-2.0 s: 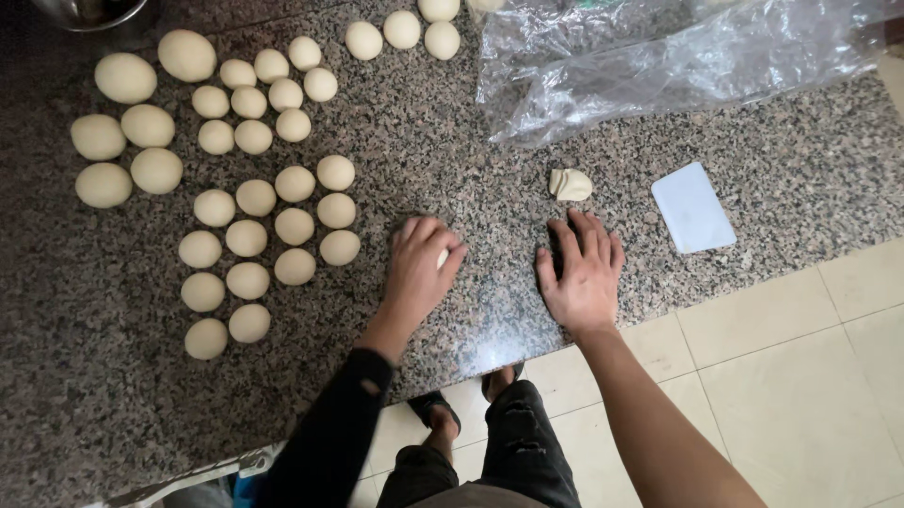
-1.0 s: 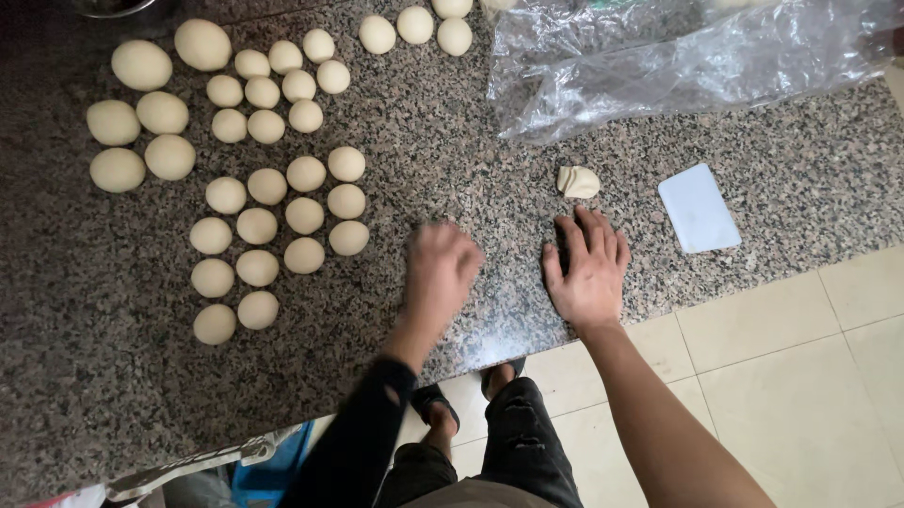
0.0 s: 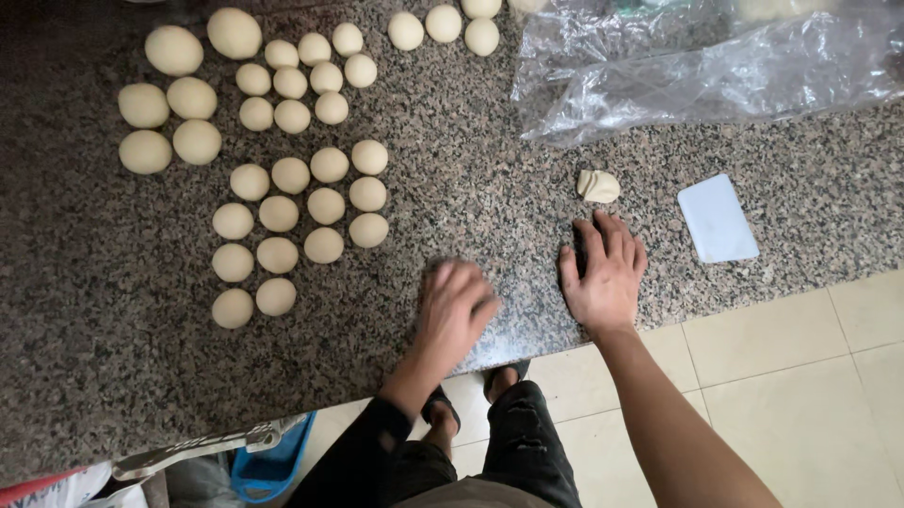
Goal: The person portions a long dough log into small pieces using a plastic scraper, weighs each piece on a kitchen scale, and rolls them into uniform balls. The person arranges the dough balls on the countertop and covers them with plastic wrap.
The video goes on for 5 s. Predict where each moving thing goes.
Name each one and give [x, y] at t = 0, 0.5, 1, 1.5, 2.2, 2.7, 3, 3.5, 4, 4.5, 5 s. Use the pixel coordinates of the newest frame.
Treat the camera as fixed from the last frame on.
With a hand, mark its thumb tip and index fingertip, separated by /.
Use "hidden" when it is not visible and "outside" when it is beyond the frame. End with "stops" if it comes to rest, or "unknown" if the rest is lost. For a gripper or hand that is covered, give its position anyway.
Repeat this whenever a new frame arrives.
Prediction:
small dough ball: [442, 272] [441, 296] [440, 320] [429, 314] [325, 273] [316, 282] [310, 287] stops
small piece of dough: [597, 186] [597, 186] [597, 186] [597, 186] [597, 186] [597, 186] [594, 182] [552, 221] hidden hidden hidden
left hand: [500, 299]/[483, 290] [484, 319]/[473, 306] [469, 322]/[457, 300] [451, 322]/[435, 302] [340, 285]/[307, 247] [378, 287]/[345, 249] [458, 284]/[435, 242] [491, 271]/[471, 236] [559, 235]/[546, 235] [537, 220]/[520, 216] [531, 228]/[518, 231]
right hand: [566, 249]/[580, 221] [566, 247]/[580, 220] [565, 246]/[578, 218] [564, 244]/[577, 215] [559, 244]/[571, 215] [602, 202]/[617, 182] [585, 179]/[584, 153] [544, 227]/[535, 206] [578, 220]/[591, 184] stops

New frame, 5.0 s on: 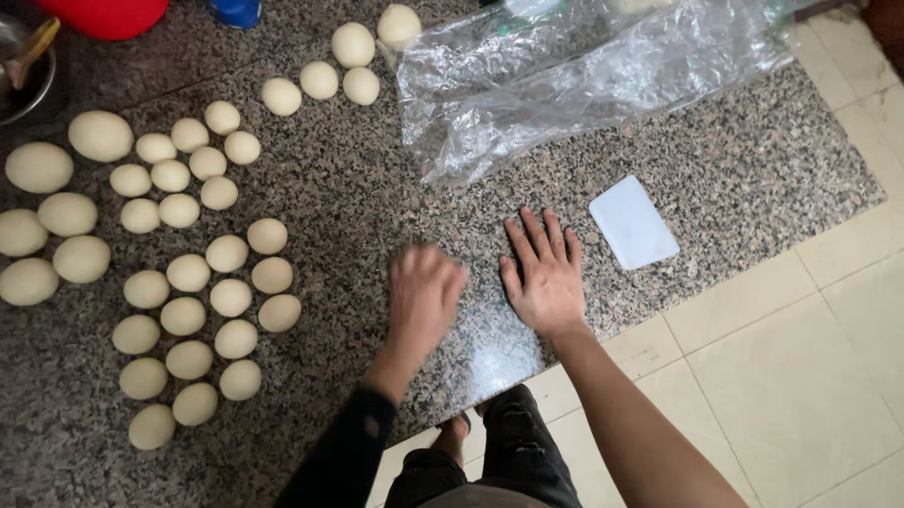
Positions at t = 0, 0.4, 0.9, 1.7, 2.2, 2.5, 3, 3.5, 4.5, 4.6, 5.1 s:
small piece of dough: hidden hidden hidden [395, 285] [397, 271] [403, 290] [413, 322] [404, 303] [409, 273] [409, 278] [409, 302]
left hand: [461, 269]/[451, 273] [450, 249]/[436, 255] [455, 257]/[442, 260] [425, 277]/[414, 279] [427, 256]/[414, 259] [452, 329]/[444, 325] [438, 323]/[431, 316] [429, 296]/[419, 293] [430, 260]/[421, 262] [457, 278]/[443, 286] [456, 312]/[445, 313]

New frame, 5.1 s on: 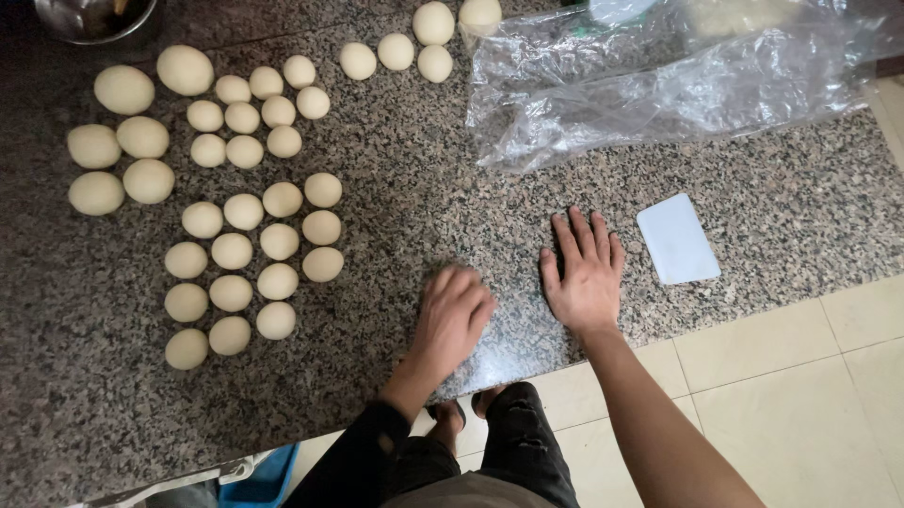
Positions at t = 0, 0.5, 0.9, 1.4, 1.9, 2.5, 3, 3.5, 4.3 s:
small piece of dough: [445, 284] [442, 310] [439, 333] [406, 326] [318, 301] [333, 278] stops
clear plastic sheet: [664, 86] [664, 86] [664, 86] [664, 86] [664, 86] [664, 86] [688, 68] [495, 109] outside
left hand: [491, 299]/[479, 299] [478, 315]/[467, 303] [467, 335]/[458, 315] [420, 344]/[406, 304] [345, 307]/[307, 269] [583, 201]/[577, 158] [579, 158]/[577, 117] [411, 189]/[393, 93] outside
right hand: [547, 250]/[558, 215] [545, 250]/[556, 213] [544, 250]/[556, 214] [545, 250]/[555, 219] [534, 256]/[543, 225] [643, 204]/[652, 164] [702, 145]/[726, 62] [571, 109]/[555, 70] outside

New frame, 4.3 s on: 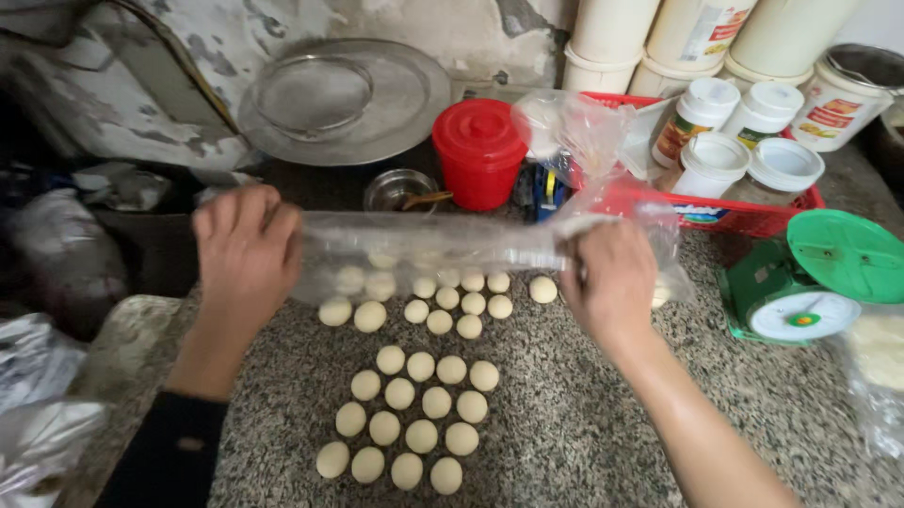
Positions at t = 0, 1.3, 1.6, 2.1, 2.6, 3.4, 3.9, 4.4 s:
clear plastic sheet: [459, 254] [436, 314] [422, 316] [408, 308] [402, 310] [421, 279] stops
white plastic scraper: outside outside outside outside outside outside outside [817, 397]
left hand: [293, 236]/[290, 221] [299, 322]/[272, 336] [288, 308]/[274, 321] [276, 288]/[240, 282] [405, 286]/[397, 254] [682, 466]/[700, 404] outside/[760, 505] [766, 382]/[756, 348]
right hand: [567, 263]/[572, 246] [496, 323]/[512, 291] [569, 327]/[617, 322] [545, 343]/[562, 334] [479, 310]/[494, 277] [734, 399]/[647, 373] outside outside

